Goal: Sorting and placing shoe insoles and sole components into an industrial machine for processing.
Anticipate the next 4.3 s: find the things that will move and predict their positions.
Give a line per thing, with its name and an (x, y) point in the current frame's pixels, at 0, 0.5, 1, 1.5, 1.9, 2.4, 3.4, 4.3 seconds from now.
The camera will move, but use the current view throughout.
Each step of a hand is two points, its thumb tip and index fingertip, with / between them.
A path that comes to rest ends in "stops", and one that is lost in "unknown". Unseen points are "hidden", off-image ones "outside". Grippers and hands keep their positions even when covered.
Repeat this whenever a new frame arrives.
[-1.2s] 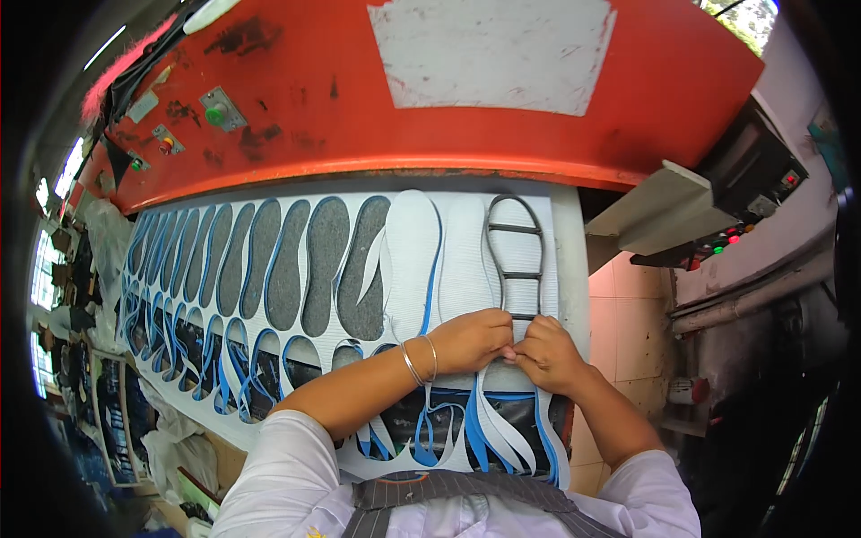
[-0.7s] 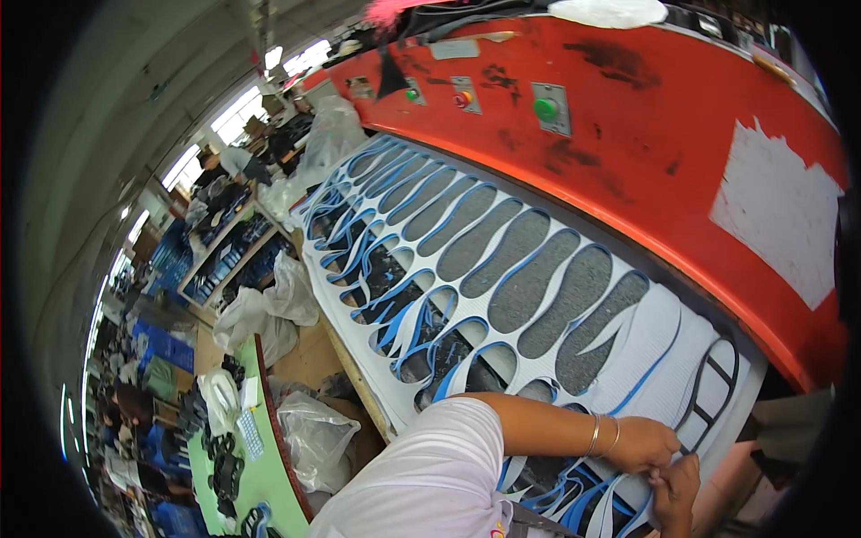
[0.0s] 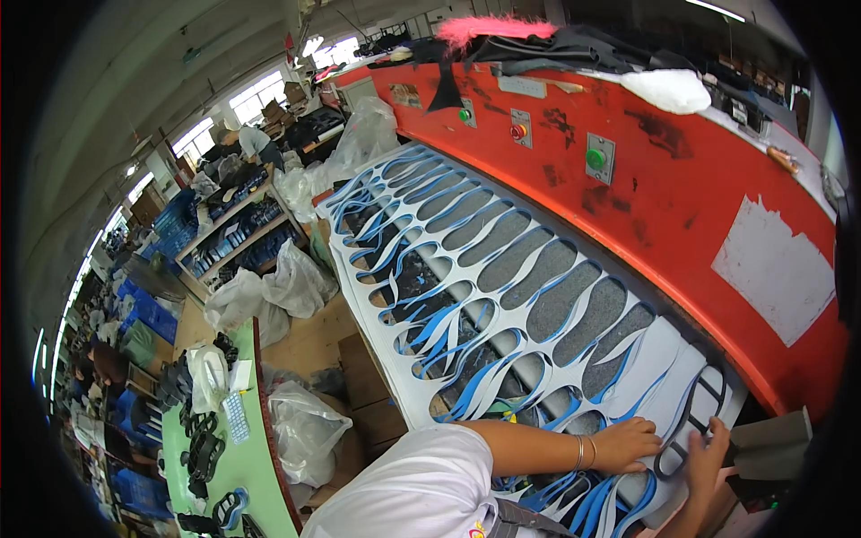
black metal sole-shaped cutting die: (691, 420) (713, 439) (544, 442) (529, 403) (533, 432) stops
white insole with blue backing: (643, 367) (643, 367) (527, 331) (431, 297) (566, 361) (619, 308) (618, 347) (518, 296)
blue foam insole: hidden (682, 396) (633, 378) (633, 378) (632, 356) (645, 358) (666, 321) (507, 240)
left hand: (639, 471)/(655, 451) (667, 462)/(679, 428) (568, 428)/(590, 356) (436, 259)/(449, 271) (579, 311)/(597, 322) (633, 344)/(644, 354) (635, 313)/(640, 309) (489, 271)/(476, 232)
right hand: (695, 437)/(712, 424) (696, 494)/(702, 458) (527, 463)/(536, 423) (524, 448)/(543, 428) (619, 388)/(636, 385) (683, 379)/(689, 395) (646, 345)/(651, 336) (659, 323)/(668, 301)

